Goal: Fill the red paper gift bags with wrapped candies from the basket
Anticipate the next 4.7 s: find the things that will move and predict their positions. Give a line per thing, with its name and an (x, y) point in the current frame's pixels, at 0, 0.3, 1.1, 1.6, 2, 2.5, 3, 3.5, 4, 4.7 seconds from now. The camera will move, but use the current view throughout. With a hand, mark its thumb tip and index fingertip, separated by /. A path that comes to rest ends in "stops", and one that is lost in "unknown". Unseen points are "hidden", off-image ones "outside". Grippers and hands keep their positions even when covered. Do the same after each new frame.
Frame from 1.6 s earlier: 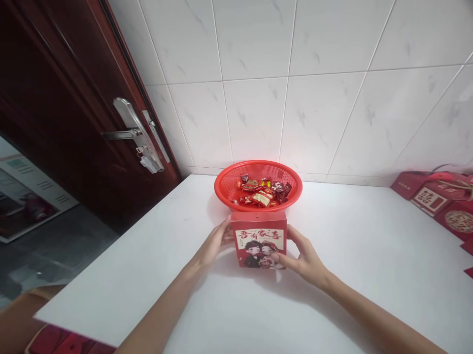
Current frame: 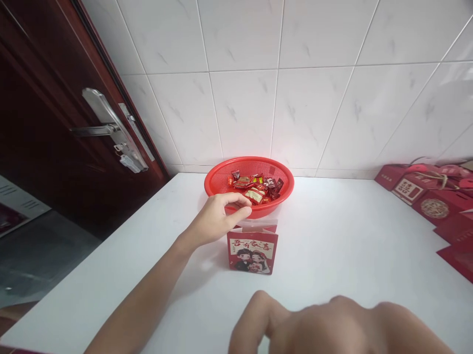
left hand: (251, 208)/(252, 209) (242, 195)/(242, 199) (253, 206)/(263, 206) (238, 180)/(245, 178) (274, 199)/(272, 195) (255, 172)/(251, 174) (243, 199)/(237, 193) (256, 212)/(251, 204) (253, 209)/(251, 207) (254, 185)/(261, 178)

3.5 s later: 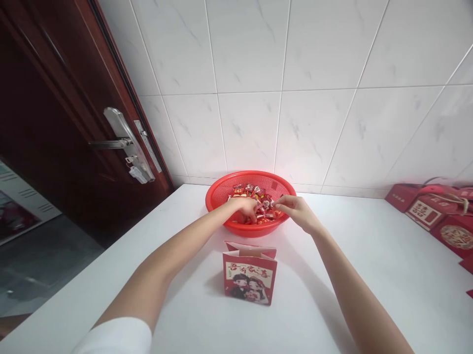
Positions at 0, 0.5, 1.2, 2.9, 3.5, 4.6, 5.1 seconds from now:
left hand: (256, 230)/(251, 220) (254, 226)/(252, 224) (256, 201)/(262, 193) unknown

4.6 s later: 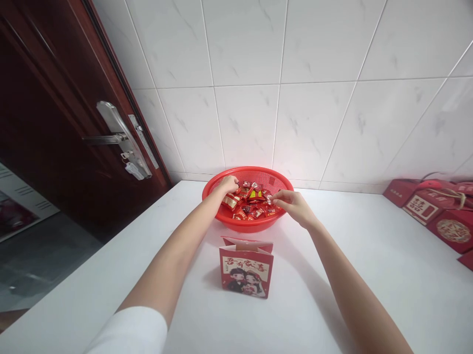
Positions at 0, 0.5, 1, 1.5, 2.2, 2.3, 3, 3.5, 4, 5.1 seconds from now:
red wrapped candy with white emblem: hidden hidden (267, 187) (277, 192) (276, 194) (276, 194) (276, 194) (275, 195) (276, 194) (277, 190)
right hand: (273, 200)/(270, 202) (273, 201)/(270, 202) (271, 194)/(273, 190) (272, 190)/(280, 193) (272, 195)/(276, 193) (272, 195)/(276, 193) (273, 197)/(276, 194) (274, 196)/(277, 194) (274, 196)/(276, 194) (272, 188)/(280, 190)

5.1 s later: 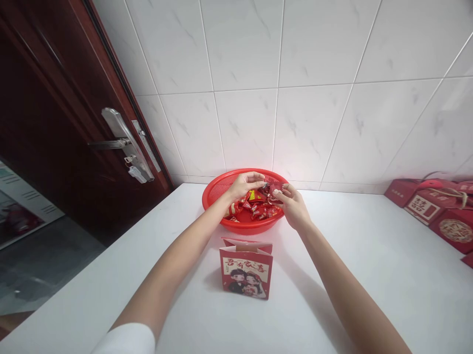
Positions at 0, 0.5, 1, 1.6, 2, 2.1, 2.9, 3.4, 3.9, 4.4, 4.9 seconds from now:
left hand: (268, 185)/(264, 180) (266, 188)/(266, 190) (261, 226)/(265, 226) (258, 226)/(267, 224) (261, 223)/(265, 224) (261, 223)/(265, 225) (266, 198)/(260, 196) (259, 200)/(259, 198) (255, 203)/(258, 200) (261, 196)/(256, 197) (235, 226)/(241, 223)

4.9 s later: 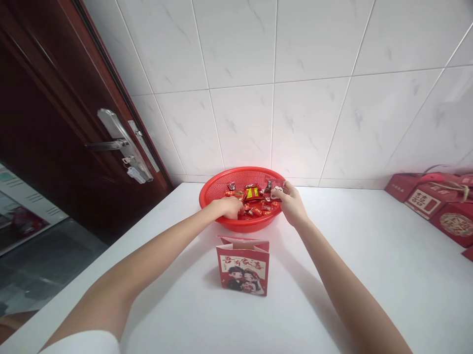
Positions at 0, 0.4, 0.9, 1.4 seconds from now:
left hand: (233, 224)/(240, 221) (231, 222)/(235, 217) (237, 221)/(240, 218) (243, 198)/(247, 198)

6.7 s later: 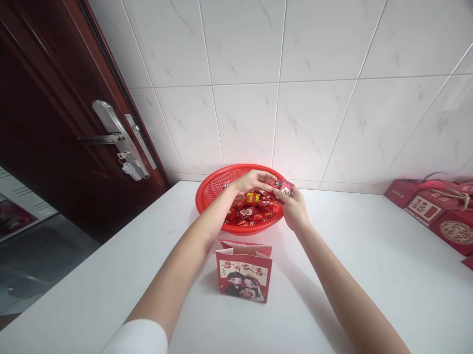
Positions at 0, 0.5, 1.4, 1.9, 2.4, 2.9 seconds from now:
red wrapped candy with white emblem: hidden hidden hidden hidden (282, 224) (272, 242)
dark red and black wrapped candy: (277, 184) (276, 185) (276, 185) (262, 189) (285, 206) (271, 232)
red wrapped candy with white emblem: (285, 189) (287, 190) (286, 189) (276, 193) (301, 201) (288, 224)
red wrapped candy with white emblem: hidden hidden (263, 187) (247, 191) (261, 217) (254, 239)
left hand: (275, 193)/(279, 182) (268, 192)/(266, 191) (267, 190)/(258, 190) (253, 178)/(250, 182) (233, 255)/(237, 260) (232, 265)/(259, 241)
right hand: (273, 188)/(278, 183) (273, 189)/(279, 185) (273, 190)/(276, 183) (261, 200)/(261, 187) (290, 229)/(295, 201) (274, 243)/(265, 234)

